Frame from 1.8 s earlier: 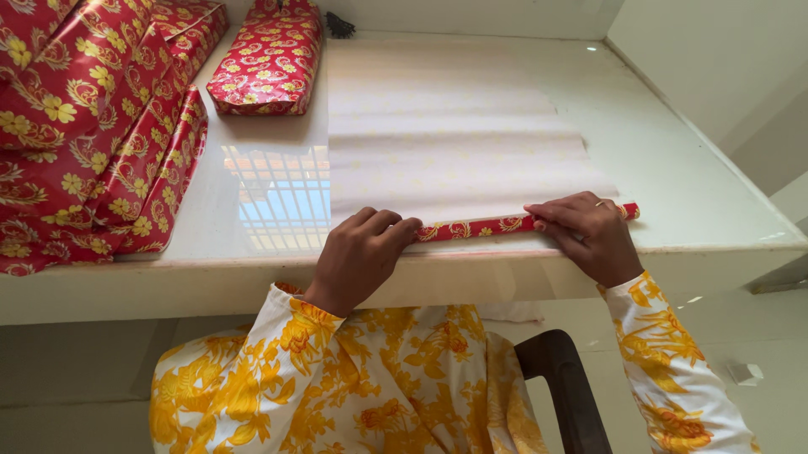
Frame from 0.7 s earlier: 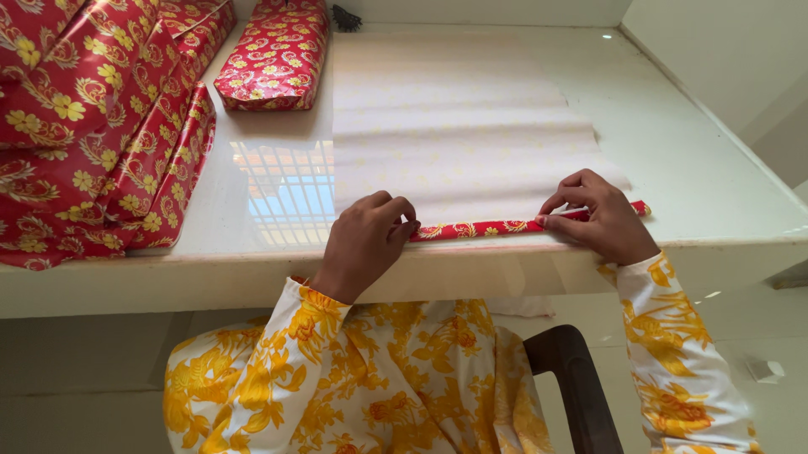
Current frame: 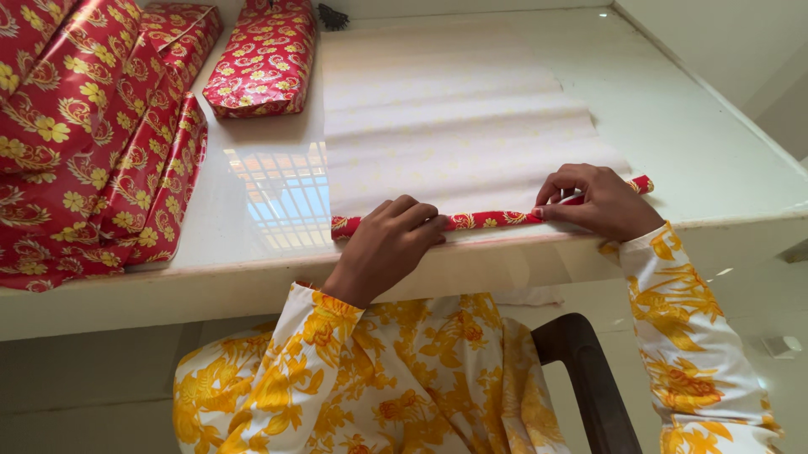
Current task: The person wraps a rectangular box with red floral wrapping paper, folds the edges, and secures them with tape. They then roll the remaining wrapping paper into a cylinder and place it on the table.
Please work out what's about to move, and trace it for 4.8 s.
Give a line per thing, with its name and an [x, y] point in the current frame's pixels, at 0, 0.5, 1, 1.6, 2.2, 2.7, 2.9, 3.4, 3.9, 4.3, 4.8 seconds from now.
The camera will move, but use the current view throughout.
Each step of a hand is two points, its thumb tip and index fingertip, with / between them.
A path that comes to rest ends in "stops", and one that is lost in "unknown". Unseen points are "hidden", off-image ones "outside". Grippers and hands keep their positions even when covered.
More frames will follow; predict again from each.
left hand: [441, 240]/[442, 226] [423, 237]/[433, 227] [428, 219]/[424, 214] [430, 209]/[417, 204] [433, 205]/[418, 208] [441, 219]/[418, 223] [438, 218]/[418, 221] [433, 215]/[415, 218] [436, 218]/[417, 220] [440, 214]/[425, 213] [442, 213]/[428, 212]
right hand: [541, 212]/[543, 205] [552, 226]/[548, 210] [548, 210]/[548, 202] [547, 204]/[547, 196] [545, 197]/[544, 192] [544, 201]/[545, 195] [552, 203]/[551, 193] [556, 208]/[542, 186] [557, 206]/[550, 194] [564, 202]/[564, 191] [568, 206]/[565, 194]

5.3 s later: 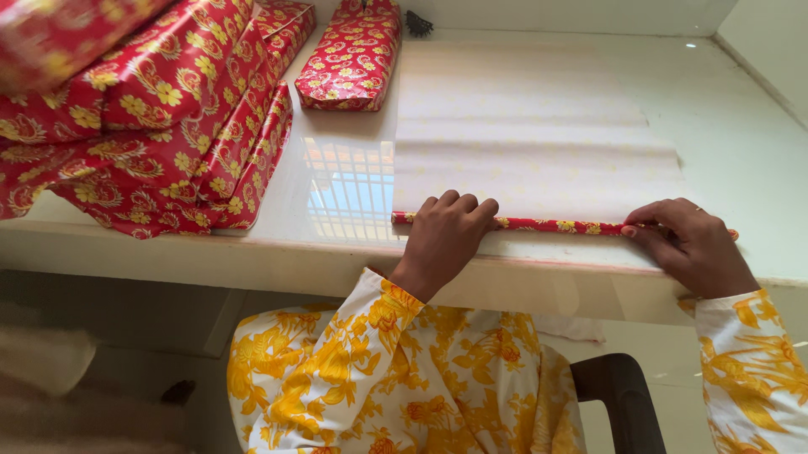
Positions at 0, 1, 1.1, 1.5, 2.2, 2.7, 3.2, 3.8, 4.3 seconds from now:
red floral wrapping paper sheet: [530, 154] [528, 148] [527, 148] [527, 149] [526, 146] [522, 145] stops
left hand: [496, 223]/[484, 218] [492, 223]/[476, 220] [493, 223]/[476, 218] [480, 214]/[472, 212] [477, 214]/[470, 213] [473, 200]/[466, 203] [478, 209]/[462, 207] [461, 199]/[465, 191] [456, 200]/[464, 194]
right hand: [631, 233]/[633, 220] [623, 230]/[620, 210] [622, 229]/[619, 210] [625, 230]/[632, 204] [628, 224]/[629, 209] [625, 214]/[622, 203] [622, 217]/[628, 202] stops

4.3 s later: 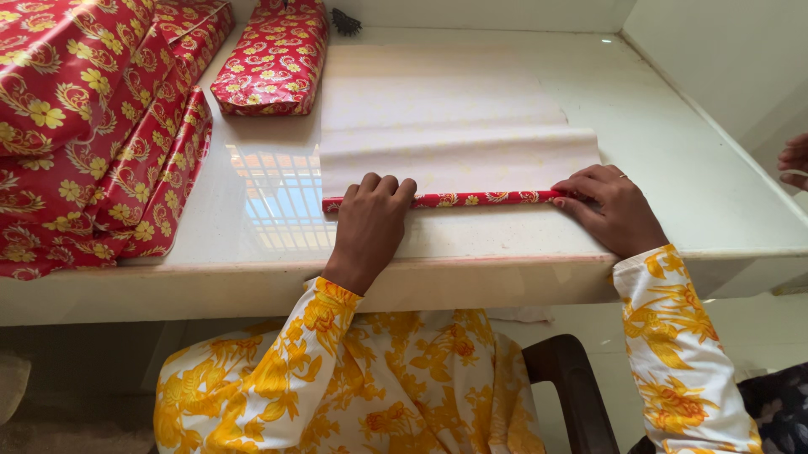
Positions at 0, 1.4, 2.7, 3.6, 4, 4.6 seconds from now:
left hand: [397, 202]/[403, 195] [409, 220]/[398, 209] [394, 209]/[390, 212] [385, 206]/[393, 199] [387, 206]/[393, 200] [407, 199]/[380, 199]
right hand: [557, 204]/[558, 190] [567, 214]/[565, 202] [630, 201]/[629, 183] [533, 205]/[531, 194] stops

